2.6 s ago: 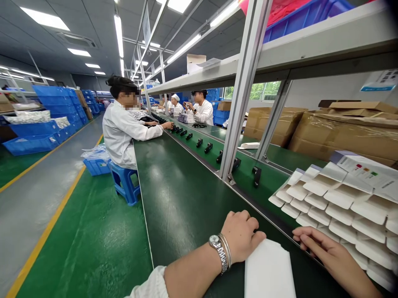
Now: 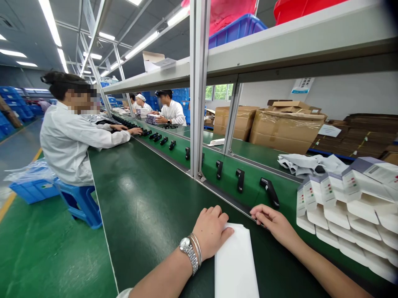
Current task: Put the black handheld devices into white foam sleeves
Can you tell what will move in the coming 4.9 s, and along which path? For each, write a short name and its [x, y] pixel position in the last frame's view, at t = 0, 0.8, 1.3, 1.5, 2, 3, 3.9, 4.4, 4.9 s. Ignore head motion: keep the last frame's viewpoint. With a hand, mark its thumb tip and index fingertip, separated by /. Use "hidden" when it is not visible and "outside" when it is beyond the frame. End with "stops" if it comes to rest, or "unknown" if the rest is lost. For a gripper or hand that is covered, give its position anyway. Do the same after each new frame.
black handheld device: [240, 179] [240, 179] [240, 179] [240, 179] [240, 179] [312, 205] [250, 202] [291, 217] hidden
black handheld device: [203, 160] [203, 160] [203, 160] [203, 160] [203, 160] [203, 160] [203, 160] [203, 160] [279, 192]
white foam sleeve: hidden hidden hidden hidden hidden [237, 264] [243, 269] [306, 233] outside
left hand: [232, 230]/[228, 225] [233, 230]/[229, 225] [233, 230]/[229, 225] [233, 230]/[229, 225] [233, 230]/[229, 225] [223, 220]/[219, 227] [238, 223]/[237, 228] [221, 205]/[219, 210] [225, 217]/[224, 225]
right hand: [256, 212]/[252, 216] [256, 213]/[252, 216] [256, 213]/[252, 216] [256, 213]/[252, 216] [256, 213]/[251, 216] [306, 204]/[307, 196] [249, 197]/[253, 185] [286, 193]/[276, 196] [282, 197]/[285, 192]

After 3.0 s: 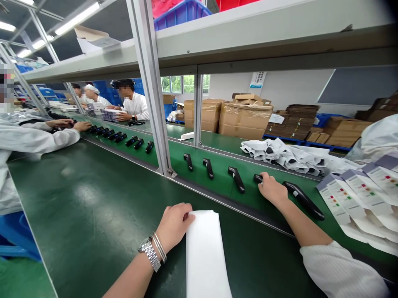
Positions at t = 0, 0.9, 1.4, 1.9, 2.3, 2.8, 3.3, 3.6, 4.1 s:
black handheld device: [264, 183] [210, 193] [243, 198] hidden hidden hidden hidden hidden hidden
black handheld device: [208, 167] [208, 167] [208, 167] [239, 177] [230, 179] [206, 205] [255, 183] hidden hidden
black handheld device: [132, 150] [132, 150] [132, 150] [132, 150] [132, 150] [132, 150] [132, 150] [132, 150] [197, 175]
white foam sleeve: [206, 252] [206, 259] [251, 211] [312, 204] [312, 204] [312, 204] [312, 204] [312, 204] hidden
white foam sleeve: hidden hidden hidden [206, 258] [204, 256] [203, 257] [254, 193] [300, 202] [300, 202]
left hand: [192, 215]/[189, 223] [204, 215]/[203, 219] [188, 201]/[186, 206] [193, 212]/[193, 219] [195, 210]/[199, 217] [202, 213]/[202, 217] [194, 214]/[189, 213] [192, 218]/[192, 222] [190, 211]/[195, 214]
right hand: [260, 182]/[261, 176] [212, 188]/[216, 175] [240, 178]/[235, 182] [243, 180]/[245, 176] [228, 180]/[235, 166] [207, 199]/[205, 191] [247, 168]/[245, 173] [221, 175]/[220, 171] [209, 176]/[214, 165]

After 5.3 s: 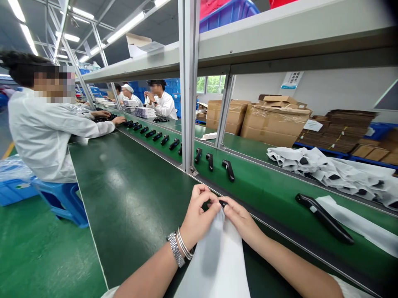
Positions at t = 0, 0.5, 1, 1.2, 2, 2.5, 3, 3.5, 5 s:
black handheld device: [215, 223] [223, 233] hidden hidden hidden hidden hidden hidden hidden
black handheld device: [210, 161] [210, 161] [210, 161] [210, 161] [232, 192] [231, 195] [224, 231] [212, 290] hidden
white foam sleeve: [211, 252] [223, 248] [309, 204] [309, 204] [309, 204] [309, 204] [309, 204] [309, 204] hidden
white foam sleeve: hidden hidden hidden [224, 256] [223, 259] [223, 257] [224, 255] [204, 202] [237, 234]
left hand: [220, 204]/[219, 207] [212, 198]/[212, 203] [217, 220]/[213, 216] [215, 213]/[215, 219] [223, 216]/[221, 218] [225, 216]/[224, 217] [219, 203]/[218, 206] [190, 181]/[191, 184] [231, 222]/[232, 228]
right hand: [224, 205]/[216, 202] [226, 203]/[220, 211] [260, 178]/[257, 173] [232, 176]/[234, 170] [233, 193]/[243, 173] [231, 196]/[242, 175] [223, 205]/[220, 206] [221, 288]/[209, 272] [276, 188]/[288, 170]

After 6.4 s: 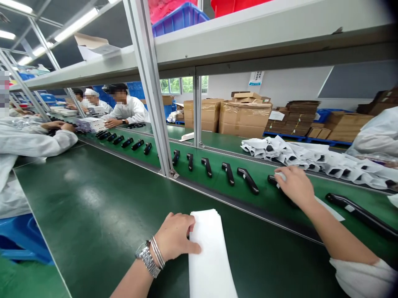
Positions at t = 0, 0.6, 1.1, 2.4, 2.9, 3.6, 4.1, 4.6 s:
black handheld device: [248, 180] [248, 170] [230, 185] [227, 190] [227, 190] [230, 189] [231, 189] [221, 198]
white foam sleeve: [314, 201] [324, 203] [324, 203] [324, 203] hidden hidden hidden hidden
white foam sleeve: hidden [211, 258] [211, 258] [213, 265] [229, 270] [229, 238] [248, 273] [234, 277]
left hand: [200, 248]/[189, 237] [195, 216]/[197, 225] [201, 228]/[196, 221] [199, 220]/[198, 227] [198, 229]/[196, 234] [199, 211]/[198, 219] [219, 237]/[217, 241] [214, 224]/[212, 229]
right hand: [276, 174]/[276, 174] [246, 176]/[253, 162] [228, 190]/[236, 169] [225, 194]/[233, 174] [225, 194]/[232, 174] [227, 191]/[235, 172] [228, 193]/[238, 169] [218, 206]/[221, 181]

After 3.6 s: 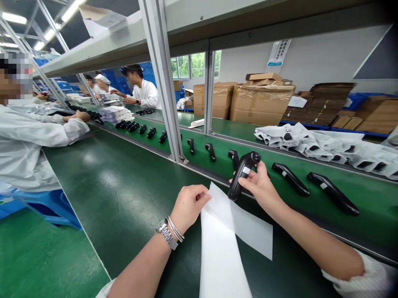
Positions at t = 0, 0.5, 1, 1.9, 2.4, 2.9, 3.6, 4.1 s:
black handheld device: [243, 175] [245, 175] [234, 183] [240, 236] hidden hidden hidden hidden
black handheld device: [208, 143] [208, 143] [208, 143] [208, 143] [208, 143] outside [229, 176] [248, 208]
white foam sleeve: [241, 222] [261, 256] [248, 259] [293, 264] outside hidden hidden hidden
white foam sleeve: hidden hidden hidden hidden [223, 239] [223, 239] [223, 249] [297, 228]
left hand: [209, 195]/[208, 202] [230, 220]/[227, 224] [225, 207]/[223, 212] [226, 196]/[219, 200] [211, 201]/[201, 199] [208, 196]/[206, 196] [217, 199]/[216, 202] [213, 187]/[207, 187]
right hand: [240, 177]/[249, 158] [243, 178]/[254, 154] [230, 190]/[234, 166] [228, 213]/[224, 218] outside [367, 183]/[392, 172] [233, 176]/[247, 154] [271, 178]/[257, 184]

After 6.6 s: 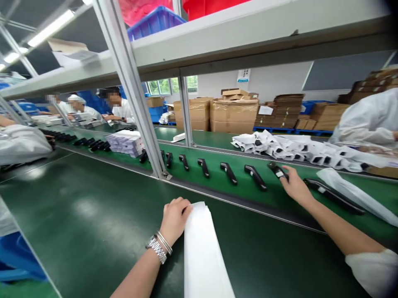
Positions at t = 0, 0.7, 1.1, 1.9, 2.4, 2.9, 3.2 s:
black handheld device: [279, 173] [207, 193] [232, 210] hidden hidden hidden hidden
black handheld device: [229, 172] [229, 172] [229, 172] [253, 163] [213, 187] [218, 214] hidden
white foam sleeve: [205, 251] [208, 257] [245, 219] [350, 188] stops
white foam sleeve: hidden hidden [206, 249] [200, 228] [209, 249] [226, 234] [308, 193]
left hand: [190, 205]/[190, 213] [199, 212]/[199, 215] [190, 202]/[191, 206] [192, 205]/[191, 206] [200, 215]/[201, 218] [188, 200]/[188, 204] [192, 219]/[185, 216]
right hand: [280, 176]/[282, 165] [206, 192]/[207, 177] [221, 189]/[217, 191] [257, 172]/[259, 160] [213, 186]/[223, 167] [213, 191]/[209, 194] [268, 164]/[267, 168]

